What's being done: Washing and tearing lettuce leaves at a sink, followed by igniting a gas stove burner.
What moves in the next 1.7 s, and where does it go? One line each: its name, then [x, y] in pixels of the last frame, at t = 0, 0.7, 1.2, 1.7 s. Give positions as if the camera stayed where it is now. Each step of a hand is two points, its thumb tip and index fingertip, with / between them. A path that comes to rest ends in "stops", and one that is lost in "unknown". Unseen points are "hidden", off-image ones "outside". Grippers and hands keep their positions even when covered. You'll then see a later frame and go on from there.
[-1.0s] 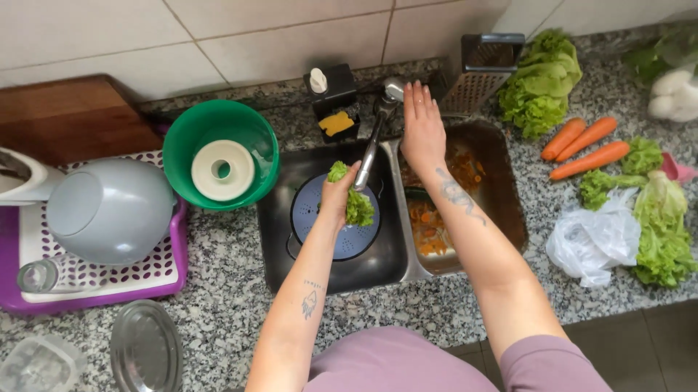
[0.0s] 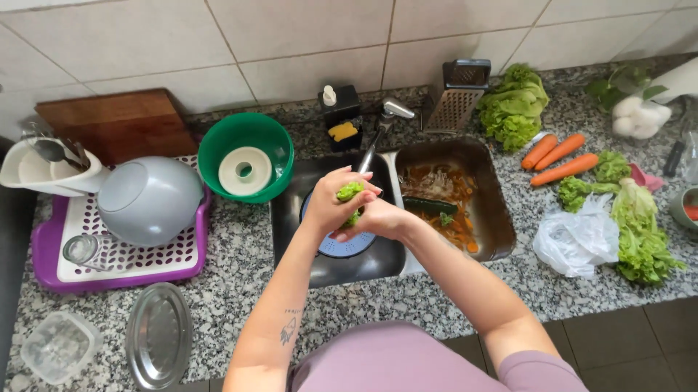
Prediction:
bunch of green lettuce leaves: [349, 204] [340, 203] [336, 192] [331, 180]
left hand: [378, 194]/[375, 190] [369, 185]/[366, 180] [314, 123]/[321, 163] [312, 127]/[322, 165]
right hand: [336, 238]/[328, 211] [328, 218]/[329, 197] [312, 206]/[316, 192] [322, 197]/[325, 184]

